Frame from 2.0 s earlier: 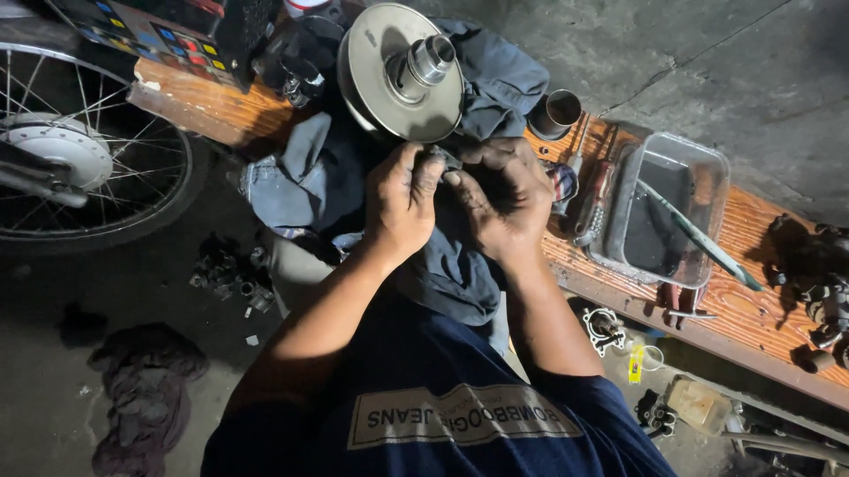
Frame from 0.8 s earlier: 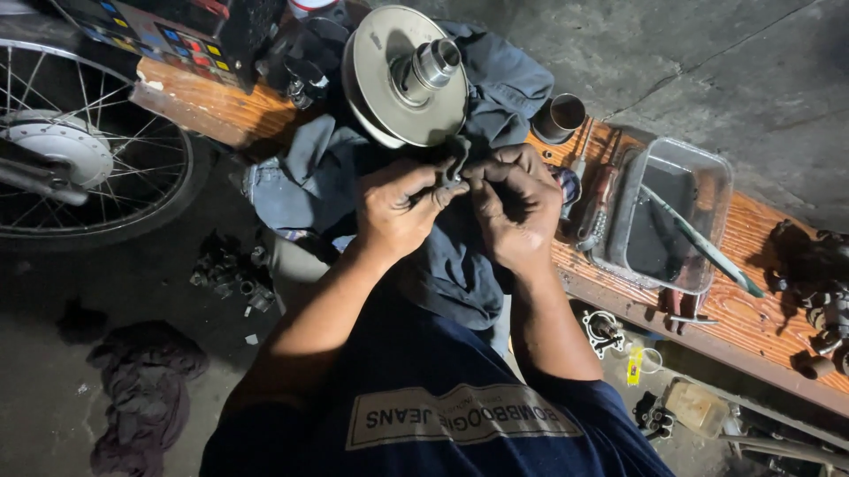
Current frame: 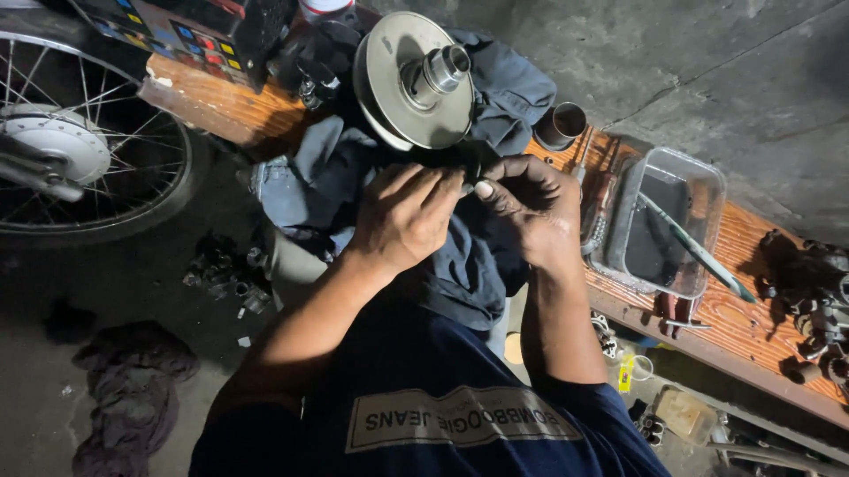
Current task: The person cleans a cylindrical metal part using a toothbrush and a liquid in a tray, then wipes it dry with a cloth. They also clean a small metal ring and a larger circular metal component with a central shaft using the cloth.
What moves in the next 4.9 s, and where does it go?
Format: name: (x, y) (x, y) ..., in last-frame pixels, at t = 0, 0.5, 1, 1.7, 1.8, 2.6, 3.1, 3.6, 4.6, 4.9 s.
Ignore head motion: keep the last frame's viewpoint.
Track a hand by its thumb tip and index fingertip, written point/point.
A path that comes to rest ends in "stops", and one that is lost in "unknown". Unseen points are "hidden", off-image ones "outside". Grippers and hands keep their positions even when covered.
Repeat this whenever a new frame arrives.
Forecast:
round metal pulley with central shaft: (417, 81) (417, 81) (417, 81) (431, 74) (443, 78) (485, 78) (490, 77) (494, 74) (518, 68) (515, 63)
blue-grey cloth: (444, 238) (444, 239) (442, 237) (457, 222) stops
small metal ring: (467, 189) hidden hidden (518, 157) (521, 154) hidden hidden hidden hidden hidden
left hand: (448, 178)/(467, 173) (447, 185)/(470, 176) (453, 202)/(458, 172) (445, 117)/(409, 92) (457, 120)/(426, 96) (487, 137)/(480, 91) (491, 132)/(482, 85) (497, 131)/(491, 76) (515, 129)/(523, 52) (514, 125)/(518, 50)
right hand: (476, 188)/(488, 179) (478, 199)/(491, 184) (487, 190)/(495, 183) (538, 161)/(541, 153) (540, 157)/(544, 151) (513, 110)/(510, 87) (517, 100)/(511, 80) (527, 85)/(520, 72) (546, 71)/(540, 60) (550, 76)/(535, 58)

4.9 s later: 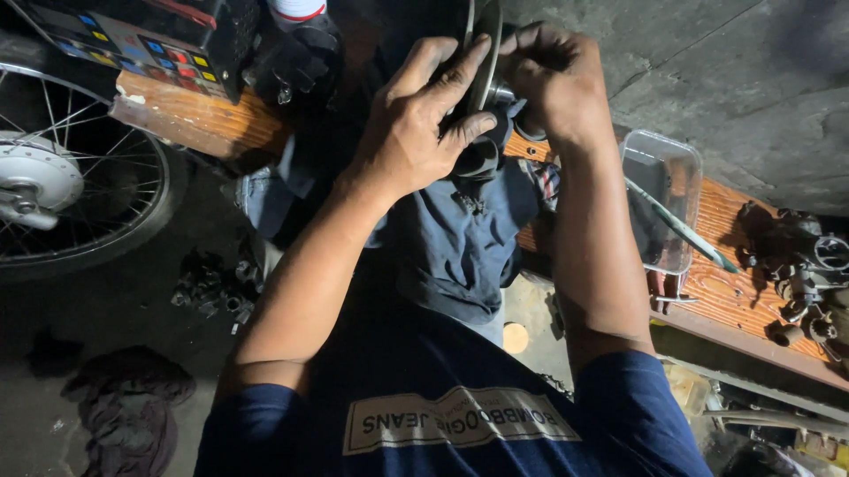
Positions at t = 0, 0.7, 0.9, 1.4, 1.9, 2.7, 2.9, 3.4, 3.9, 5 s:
left hand: (489, 121)/(488, 46) (485, 125)/(491, 50) (485, 127)/(492, 52) (478, 109)/(496, 48) (477, 109)/(488, 48) (476, 103)/(486, 45) (476, 99)/(486, 38) (484, 65)/outside stops
right hand: (522, 69)/(506, 52) (499, 86)/(504, 65) (505, 82)/(505, 67) (504, 80)/(507, 60) (498, 87)/(507, 63) (487, 98)/(494, 70) (485, 103)/(497, 68) (483, 100)/(495, 62) (482, 100)/(492, 64) (475, 102)/(484, 62)

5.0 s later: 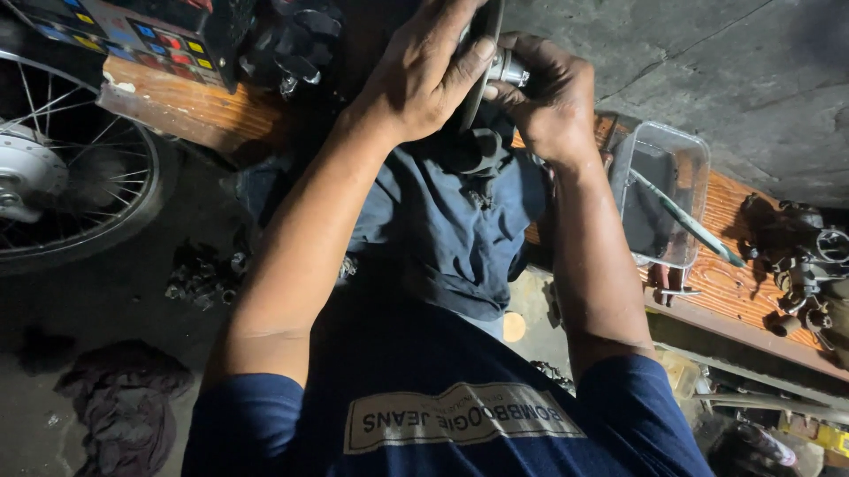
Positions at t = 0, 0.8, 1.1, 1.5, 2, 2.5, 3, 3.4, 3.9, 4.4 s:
round metal pulley with central shaft: (484, 53) (493, 62) (494, 64) (493, 63) (496, 61) (495, 60) (495, 63) (494, 64) (499, 67) (504, 67)
left hand: (489, 49)/outside (498, 55)/outside (501, 59)/outside (500, 63)/outside (500, 68)/outside (500, 68)/outside (497, 71)/outside (498, 72)/outside (502, 68)/(515, 3) (505, 71)/(521, 7)
right hand: (481, 93)/(492, 50) (483, 90)/(494, 50) (488, 84)/(499, 70) (495, 89)/(502, 72) (500, 89)/(502, 70) (500, 90)/(500, 65) (503, 69)/(500, 48) (518, 63)/(511, 47) (521, 78)/(520, 59) (511, 71)/(519, 60)

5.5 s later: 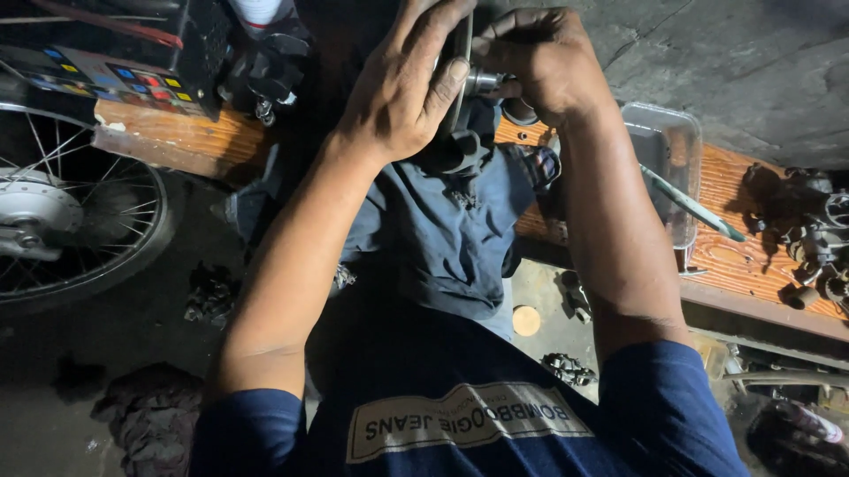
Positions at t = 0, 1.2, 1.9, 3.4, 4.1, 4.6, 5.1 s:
left hand: (467, 64)/outside (458, 58)/outside (458, 61)/(469, 5) (465, 52)/outside (468, 53)/(482, 0) (470, 54)/outside (466, 104)/(463, 2)
right hand: (485, 49)/(485, 44) (461, 103)/(457, 48) (462, 110)/(463, 56) (489, 66)/(481, 43) (480, 67)/(472, 50) (491, 68)/(482, 45) (482, 78)/(486, 55)

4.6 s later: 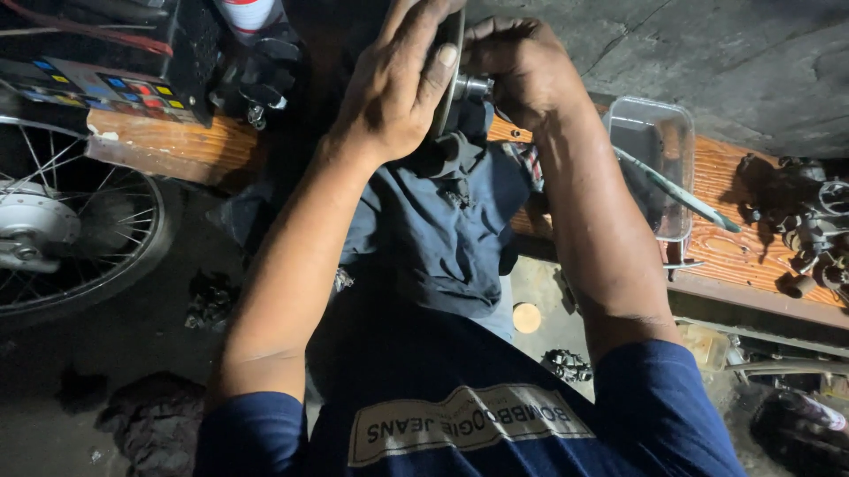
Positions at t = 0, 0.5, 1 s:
left hand: (452, 50)/outside (452, 100)/outside (425, 106)/(477, 5)
right hand: (477, 64)/(468, 41) (468, 74)/(471, 51) (465, 108)/(471, 78)

